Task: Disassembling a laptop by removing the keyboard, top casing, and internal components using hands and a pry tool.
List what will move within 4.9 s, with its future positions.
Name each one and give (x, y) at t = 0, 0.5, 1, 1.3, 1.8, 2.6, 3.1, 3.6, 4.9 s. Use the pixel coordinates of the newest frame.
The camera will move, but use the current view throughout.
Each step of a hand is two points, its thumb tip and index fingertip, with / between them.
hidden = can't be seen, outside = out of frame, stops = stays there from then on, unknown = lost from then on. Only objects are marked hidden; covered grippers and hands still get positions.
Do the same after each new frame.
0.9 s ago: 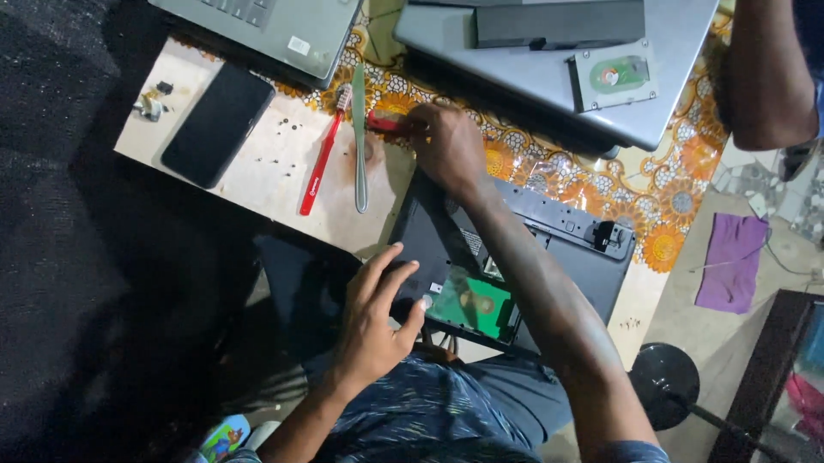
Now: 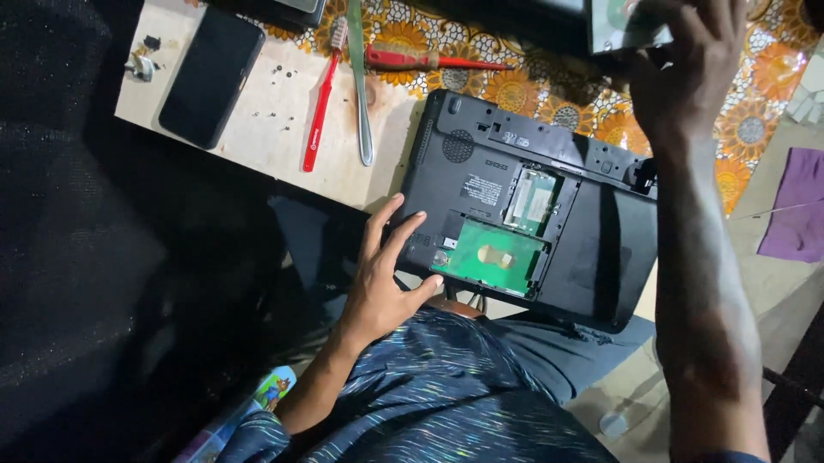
hard drive in metal caddy: (631, 18) (579, 153) (493, 242) (495, 243) (465, 293) (486, 266) (489, 257) (488, 254) (508, 250)
left hand: (439, 276)/(427, 216) (440, 255)/(429, 220) (448, 245)/(453, 212) (445, 252)/(453, 227) (454, 253)/(469, 284) (411, 220)/(434, 211) (458, 286)/(446, 219) (455, 277)/(447, 219) (476, 297)/(472, 262)
right hand: (624, 38)/(649, 15) (619, 165)/(617, 127) (543, 232)/(528, 199) (549, 262)/(534, 223) (504, 315)/(500, 267) (495, 302)/(516, 258) (502, 297)/(520, 251) (498, 296)/(516, 248) (489, 288)/(519, 222)

